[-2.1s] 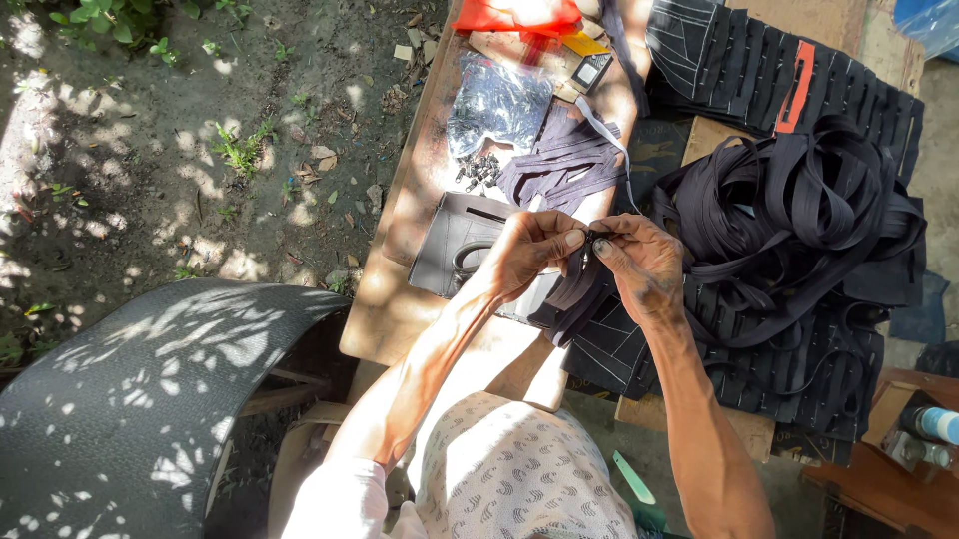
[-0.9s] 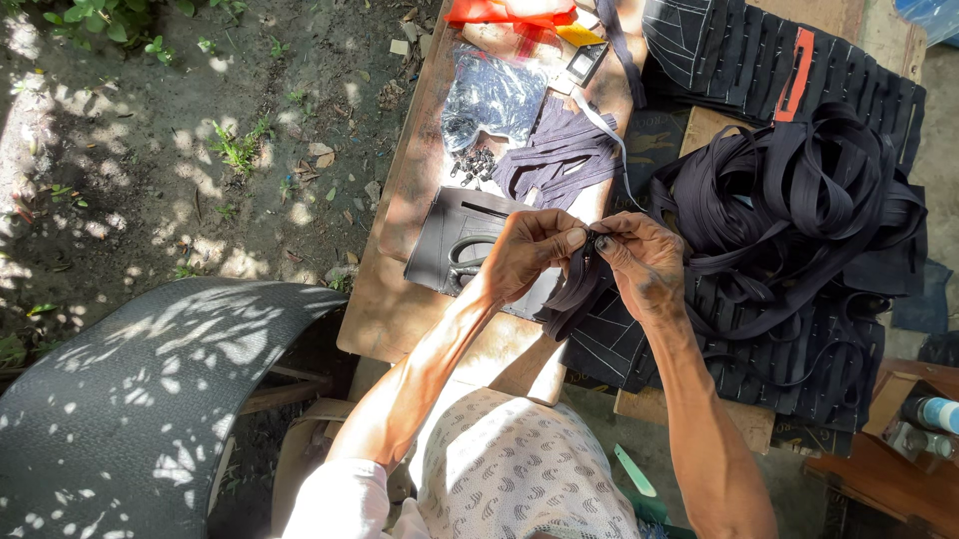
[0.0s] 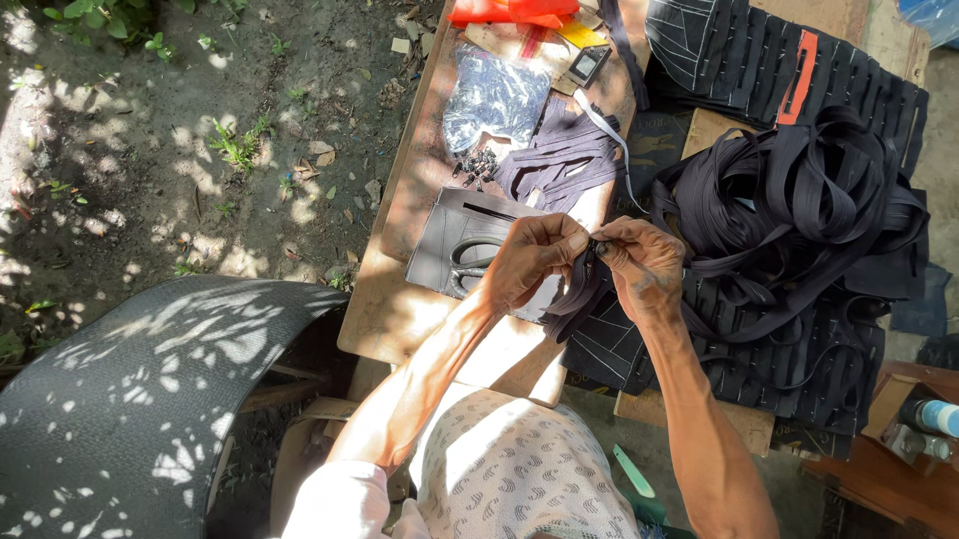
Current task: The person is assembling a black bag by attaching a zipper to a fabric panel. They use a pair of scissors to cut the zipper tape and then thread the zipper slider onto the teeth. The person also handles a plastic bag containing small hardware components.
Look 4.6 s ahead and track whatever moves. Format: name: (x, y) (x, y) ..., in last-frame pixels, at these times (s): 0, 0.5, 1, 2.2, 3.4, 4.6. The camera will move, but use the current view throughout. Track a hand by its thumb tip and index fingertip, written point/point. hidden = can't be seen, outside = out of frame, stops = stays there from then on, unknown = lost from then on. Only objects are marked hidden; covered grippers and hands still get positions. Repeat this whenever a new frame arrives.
short black zipper strip: (581, 279) (585, 277) (574, 271) (578, 267) (586, 253) (584, 265)
left hand: (583, 239)/(582, 250) (581, 238)/(582, 249) (576, 227)/(577, 237) (574, 222)/(577, 234) (579, 224)/(585, 225) (598, 246)/(597, 239)
right hand: (601, 248)/(607, 236) (602, 249)/(618, 228) (596, 237)/(600, 234) (593, 233)/(595, 231) (613, 230)/(613, 214) (607, 225)/(610, 211)

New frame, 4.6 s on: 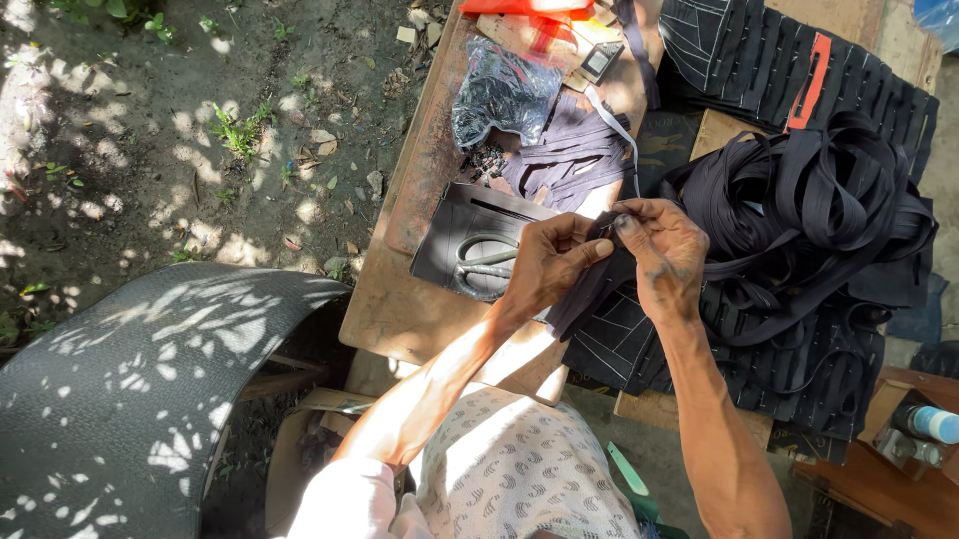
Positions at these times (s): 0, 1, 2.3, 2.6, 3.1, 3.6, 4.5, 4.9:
left hand: (609, 243)/(607, 237) (596, 240)/(598, 244) (596, 241)/(592, 250) (596, 241)/(596, 244) (589, 231)/(585, 241) (590, 237)/(583, 249) (592, 247)/(591, 246) (592, 238)/(596, 238)
right hand: (618, 223)/(622, 208) (625, 240)/(623, 227) (610, 242)/(612, 226) (608, 239)/(611, 225) (603, 241)/(607, 218) (605, 248)/(611, 215) (602, 253)/(605, 235) (610, 242)/(613, 222)

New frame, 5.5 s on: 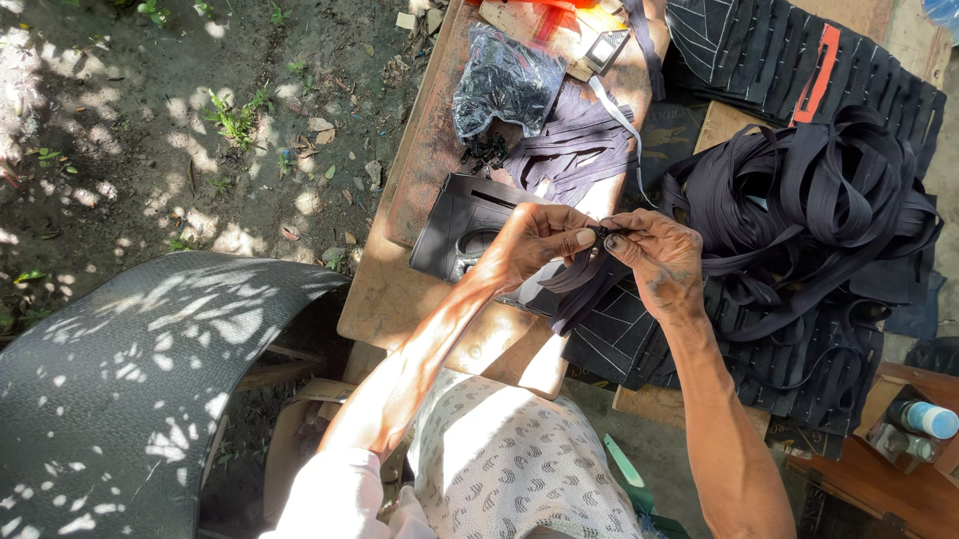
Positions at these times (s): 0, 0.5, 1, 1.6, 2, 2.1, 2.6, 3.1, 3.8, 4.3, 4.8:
short black zipper strip: (577, 271) (574, 269) (555, 256) (562, 256) (562, 257) (564, 257) (571, 264) (576, 262) (574, 263) (589, 242) (588, 246)
small black zipper slider: (601, 232) (593, 235) (573, 216) (581, 218) (580, 219) (582, 219) (589, 224) (593, 230) (592, 225) hidden hidden
left hand: (591, 241)/(597, 237) (585, 239)/(591, 237) (564, 222)/(570, 217) (569, 224)/(575, 218) (571, 225)/(578, 219) (573, 223)/(578, 220) (579, 219)/(577, 223) (586, 218)/(583, 229) (580, 219)/(584, 228) (588, 244)/(584, 222) (592, 246)/(587, 227)
right hand: (610, 242)/(612, 224) (605, 241)/(607, 222) (587, 225)/(589, 204) (590, 223)/(592, 206) (591, 222)/(593, 206) (591, 223)/(592, 207) (592, 223)/(598, 213) (596, 225)/(603, 215) (600, 228)/(609, 211) (597, 229)/(625, 196) (596, 232)/(627, 195)

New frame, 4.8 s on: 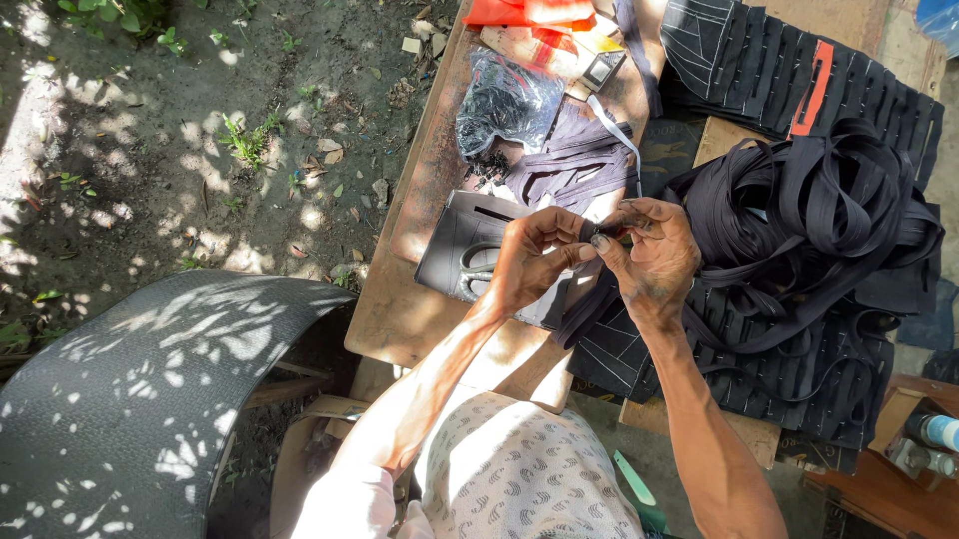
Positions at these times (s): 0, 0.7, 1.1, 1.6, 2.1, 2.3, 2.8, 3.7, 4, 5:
short black zipper strip: (590, 255) (586, 266) (581, 267) (575, 260) (569, 258) (564, 237) (567, 258) (564, 280) (557, 263) (556, 277)
left hand: (594, 254)/(590, 236) (589, 238)/(592, 228) (584, 228)/(582, 231) (540, 196)/(574, 212) (574, 260)/(576, 224) (568, 265)/(571, 234) (570, 260)/(572, 232) (585, 249)/(581, 231) (561, 243)/(555, 235) (562, 250)/(567, 243)
right hand: (598, 240)/(628, 204) (601, 240)/(631, 196) (587, 247)/(617, 196) (585, 256)/(616, 204) (609, 224)/(617, 192) (616, 231)/(614, 192) (583, 233)/(600, 196) (644, 199)/(647, 181) (608, 259)/(609, 251) (608, 242)/(604, 233)

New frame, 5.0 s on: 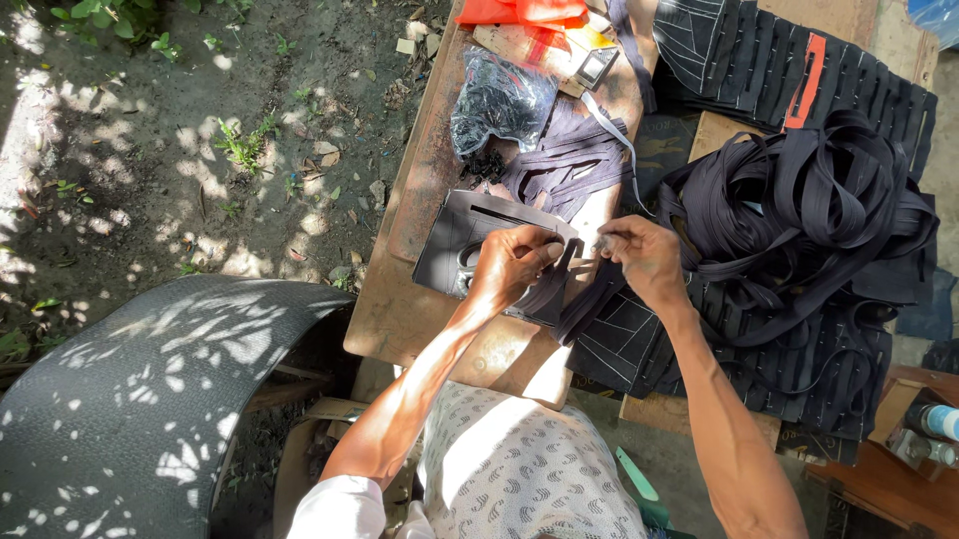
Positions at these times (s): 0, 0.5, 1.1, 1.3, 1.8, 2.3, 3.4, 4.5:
short black zipper strip: (553, 277) (566, 273) (565, 287) (563, 288) (571, 265) (575, 263) (574, 268) (571, 276)
left hand: (558, 250)/(563, 243) (577, 251)/(576, 246) (577, 251)/(581, 253) (577, 250)/(581, 254) (573, 238)/(574, 245) (571, 243)/(569, 252) (581, 250)/(575, 254) (576, 247)/(584, 247)
right hand: (604, 242)/(601, 232) (610, 236)/(606, 225) (599, 243)/(596, 231) (593, 247)/(590, 234) (598, 235)/(594, 211) (590, 249)/(595, 216) (590, 258)/(590, 240) (593, 249)/(592, 232)

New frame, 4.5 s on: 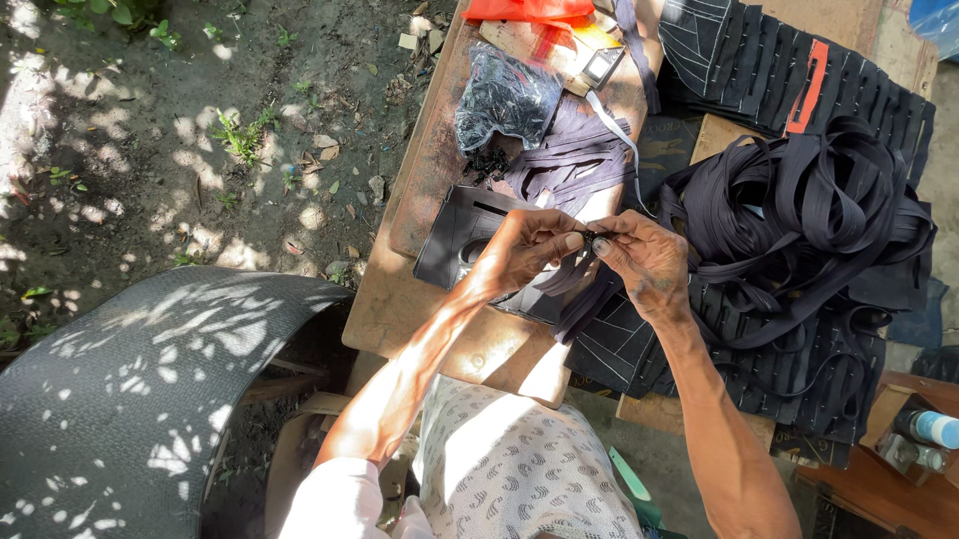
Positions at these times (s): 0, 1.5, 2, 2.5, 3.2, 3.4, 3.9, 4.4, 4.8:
short black zipper strip: (574, 271) (581, 280) (590, 282) (586, 284) (580, 273) (579, 269) (562, 261) (536, 275) (527, 279)
small black zipper slider: (590, 237) (592, 247) (603, 248) (602, 251) (594, 240) (594, 229) (579, 220) hidden hidden
left hand: (580, 242)/(587, 242) (586, 247)/(585, 251) (592, 250)/(597, 255) (593, 254)/(591, 264) (585, 232)/(587, 238) (579, 223)/(580, 231) (509, 185)/(561, 212) (536, 254)/(542, 228) (534, 275)/(540, 265)
right hand: (597, 244)/(596, 227) (598, 248)/(605, 234) (610, 253)/(621, 246) (607, 255)/(613, 250) (596, 253)/(604, 240) (604, 233)/(604, 231) (587, 211)/(589, 217) (566, 261)/(573, 238) (541, 322)/(536, 311)

